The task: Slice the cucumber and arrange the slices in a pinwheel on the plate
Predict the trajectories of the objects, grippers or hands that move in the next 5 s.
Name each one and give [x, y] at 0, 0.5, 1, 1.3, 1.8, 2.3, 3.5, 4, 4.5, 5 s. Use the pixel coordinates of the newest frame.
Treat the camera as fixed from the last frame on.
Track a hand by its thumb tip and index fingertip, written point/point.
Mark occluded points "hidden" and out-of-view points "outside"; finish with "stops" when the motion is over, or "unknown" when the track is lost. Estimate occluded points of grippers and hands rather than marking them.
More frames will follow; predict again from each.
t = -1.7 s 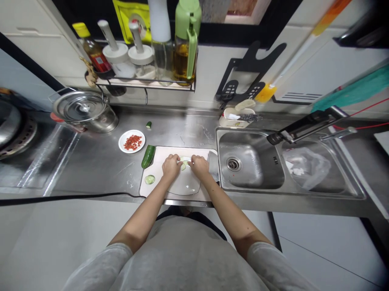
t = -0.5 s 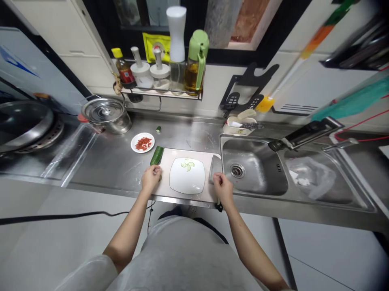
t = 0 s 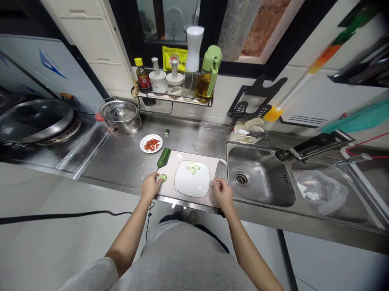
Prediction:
thin cucumber slice: hidden hidden [161, 176] [163, 175] [186, 179] [192, 177] [201, 182] stops
left hand: [162, 179]/[159, 175] [160, 178]/[159, 177] [160, 178]/[161, 176] [163, 177]/[163, 174] [188, 181]/[185, 173] [191, 176]/[189, 171] [203, 182]/[201, 176] [201, 179]/[203, 175] stops
right hand: [215, 182]/[214, 181] [215, 184]/[214, 184] [213, 184]/[212, 184] [210, 182]/[209, 182] [188, 179]/[186, 180] [196, 178]/[193, 178] [204, 185]/[203, 186] [205, 181]/[205, 183] [205, 187]/[204, 184] [204, 187]/[204, 183]

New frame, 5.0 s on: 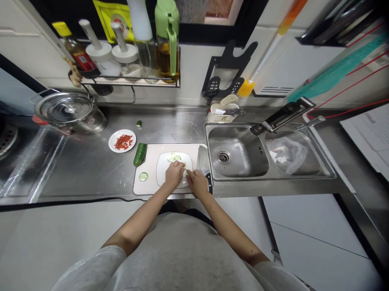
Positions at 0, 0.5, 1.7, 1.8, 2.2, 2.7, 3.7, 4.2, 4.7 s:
thin cucumber slice: hidden hidden hidden hidden hidden [142, 176] [168, 174] [172, 174] [174, 175]
left hand: [183, 168]/[185, 167] [184, 167]/[186, 167] [182, 168]/[183, 167] [175, 170]/[176, 168] [139, 177]/[136, 175] [142, 177]/[139, 177] [165, 170]/[167, 173] [172, 174]/[169, 165] [174, 174]/[172, 164]
right hand: [188, 176]/[187, 171] [189, 174]/[188, 170] [192, 171]/[192, 166] [196, 170]/[194, 165] [199, 169]/[197, 166] [195, 172]/[193, 170] [173, 172]/[171, 174] [176, 174]/[176, 176] [176, 175]/[177, 176]

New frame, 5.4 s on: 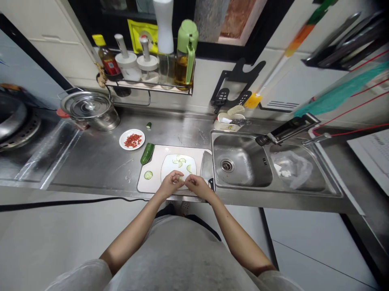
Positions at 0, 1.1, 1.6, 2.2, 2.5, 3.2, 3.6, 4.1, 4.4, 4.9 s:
thin cucumber slice: [184, 180] [190, 171] [192, 170] [192, 171] [192, 170] [190, 172] stops
left hand: [186, 181]/[183, 176] [188, 172]/[188, 171] [188, 170]/[188, 169] [189, 169]/[189, 170] [189, 169]/[189, 170] [189, 169]/[189, 170] [189, 169]/[189, 171] [186, 168]/[186, 168] [160, 169]/[160, 168] [145, 175]/[143, 174]
right hand: [185, 182]/[186, 185] [192, 170]/[192, 170] [197, 168]/[198, 167] [196, 170]/[198, 172] [196, 171]/[197, 173] [193, 176]/[195, 176] [197, 173]/[198, 175] [194, 174]/[196, 175] [199, 173]/[200, 175] [201, 173]/[201, 176]

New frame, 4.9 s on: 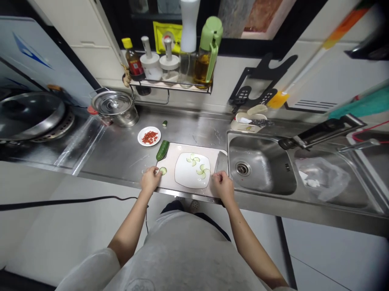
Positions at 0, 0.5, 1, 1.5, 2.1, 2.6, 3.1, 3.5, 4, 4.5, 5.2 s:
thin cucumber slice: hidden [161, 170] [161, 170] [160, 170] [184, 173] [190, 172] [190, 174] [189, 178] stops
left hand: [160, 171]/[158, 170] [162, 171]/[159, 170] [159, 171]/[159, 171] [158, 172]/[159, 171] [184, 174]/[181, 172] [188, 165]/[186, 167] [190, 172]/[186, 163] [189, 176]/[187, 168] [186, 177]/[190, 170] [187, 176]/[190, 173] [187, 176]/[189, 174]
right hand: [216, 175]/[215, 177] [213, 176]/[213, 178] [212, 176]/[212, 178] [204, 173]/[204, 174] [186, 172]/[184, 173] [193, 172]/[190, 170] [193, 175]/[191, 176] [192, 179]/[190, 181] [191, 180]/[192, 182] stops

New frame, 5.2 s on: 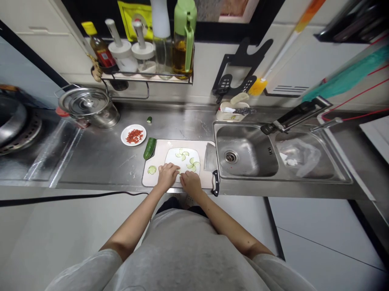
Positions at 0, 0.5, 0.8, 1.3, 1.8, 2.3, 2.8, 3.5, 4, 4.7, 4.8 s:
thin cucumber slice: hidden hidden hidden hidden hidden hidden hidden [151, 169] [151, 169] [175, 169] [176, 170]
left hand: [178, 171]/[179, 169] [178, 171]/[179, 169] [179, 171]/[179, 169] [179, 171]/[179, 169] [179, 172]/[179, 169] [165, 169]/[166, 165] [164, 172]/[167, 169] [150, 171]/[146, 168] [150, 171]/[149, 170] [175, 170]/[171, 170] [174, 167]/[172, 169]
right hand: [181, 176]/[183, 178] [183, 178]/[182, 176] [182, 178]/[183, 177] [182, 178]/[183, 178] [181, 178]/[183, 178] [201, 175]/[201, 173] [200, 177]/[197, 174] [202, 174]/[202, 171] [197, 174]/[196, 170] [178, 168]/[177, 167] [180, 168]/[179, 169]

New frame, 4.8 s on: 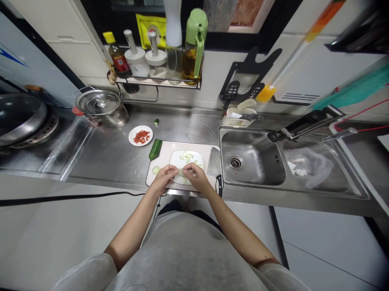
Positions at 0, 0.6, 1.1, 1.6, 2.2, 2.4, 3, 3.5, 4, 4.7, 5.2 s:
thin cucumber slice: [180, 171] [184, 172] [182, 173] [183, 174] [183, 174] stops
left hand: [179, 169]/[176, 170] [183, 173]/[182, 166] [180, 177]/[180, 176] [179, 177]/[180, 176] [179, 175]/[180, 173] [182, 175]/[180, 174] [183, 175]/[181, 175] [183, 175]/[182, 175] [182, 172]/[181, 172] [154, 171]/[153, 170] [155, 171]/[152, 170]
right hand: [184, 170]/[183, 171] [186, 172]/[187, 173] [185, 174]/[186, 175] [186, 173]/[185, 175] [187, 173]/[187, 175] [188, 172]/[188, 174] [189, 175]/[190, 176] [190, 175]/[191, 175] [194, 170]/[196, 174] [230, 168]/[230, 173] [225, 167]/[225, 171]

